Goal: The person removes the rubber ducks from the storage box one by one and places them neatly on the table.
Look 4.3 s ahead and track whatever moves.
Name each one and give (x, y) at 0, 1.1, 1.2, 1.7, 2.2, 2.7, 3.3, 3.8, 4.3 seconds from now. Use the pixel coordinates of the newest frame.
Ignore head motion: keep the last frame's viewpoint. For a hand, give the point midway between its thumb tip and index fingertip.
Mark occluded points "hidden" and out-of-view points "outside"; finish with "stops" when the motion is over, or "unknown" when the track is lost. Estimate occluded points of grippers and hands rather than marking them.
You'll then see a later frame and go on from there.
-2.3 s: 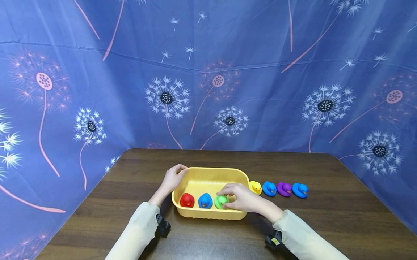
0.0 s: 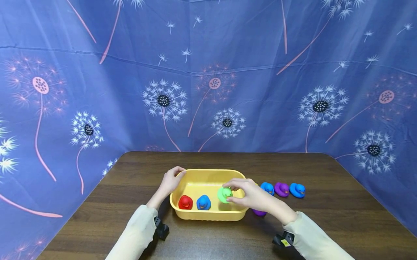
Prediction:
green rubber duck: (225, 194) (245, 190) (247, 191) (254, 190) (262, 190) (270, 194) (275, 202) (276, 206) (276, 206)
right hand: (229, 196) (249, 192) (251, 192) (259, 192) (268, 192) (277, 197) (282, 204) (282, 209) (282, 209)

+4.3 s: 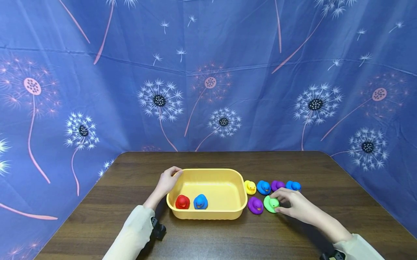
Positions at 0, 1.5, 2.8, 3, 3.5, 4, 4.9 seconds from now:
right hand: (278, 207) (269, 196) (237, 191) (232, 192) (220, 195) (210, 198) (199, 204)

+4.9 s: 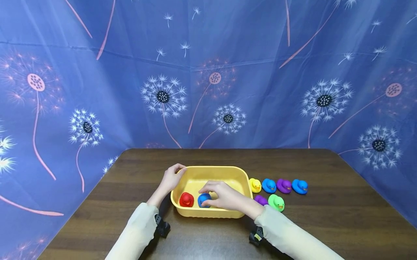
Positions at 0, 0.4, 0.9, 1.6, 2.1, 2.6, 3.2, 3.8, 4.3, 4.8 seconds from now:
blue rubber duck: (204, 201) (204, 201) (204, 200) (205, 200) (209, 197) (212, 195) (220, 190) (230, 189) (237, 189) (243, 190)
right hand: (203, 202) (204, 204) (205, 202) (205, 203) (210, 198) (213, 196) (222, 193) (233, 191) (241, 193) (248, 193)

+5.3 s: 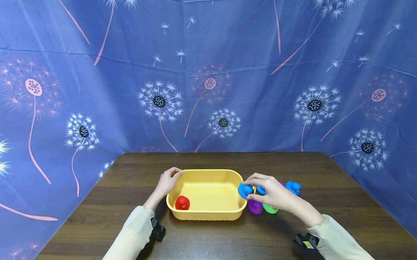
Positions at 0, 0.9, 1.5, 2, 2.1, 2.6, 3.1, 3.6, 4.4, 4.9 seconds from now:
blue rubber duck: (246, 191) (258, 191) (266, 190) (275, 191) (277, 192) (284, 197) (287, 203) stops
right hand: (249, 193) (262, 192) (272, 192) (281, 193) (283, 193) (290, 199) (293, 206) (294, 207) (293, 204) (283, 198)

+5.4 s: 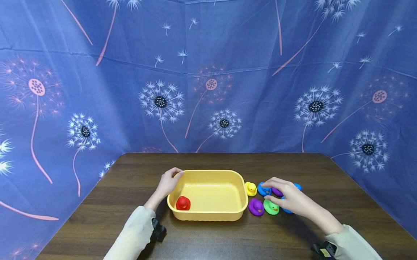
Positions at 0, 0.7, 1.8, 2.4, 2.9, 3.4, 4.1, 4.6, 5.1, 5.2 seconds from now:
right hand: (268, 194) (247, 194) (224, 195) (207, 199) (197, 200) (190, 202) (184, 201) (184, 205) (187, 207) (188, 207)

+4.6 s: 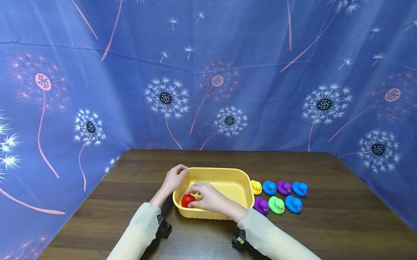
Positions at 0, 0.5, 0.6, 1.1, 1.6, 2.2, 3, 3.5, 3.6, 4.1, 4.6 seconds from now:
red rubber duck: (188, 201) (190, 202) (191, 202) (192, 201) (191, 201) (196, 200) (208, 194) (217, 190) (218, 189) (226, 186) (235, 184)
right hand: (189, 202) (192, 205) (193, 205) (194, 204) (193, 204) (196, 201) (209, 196) (218, 192) (220, 191) (230, 190) (239, 188)

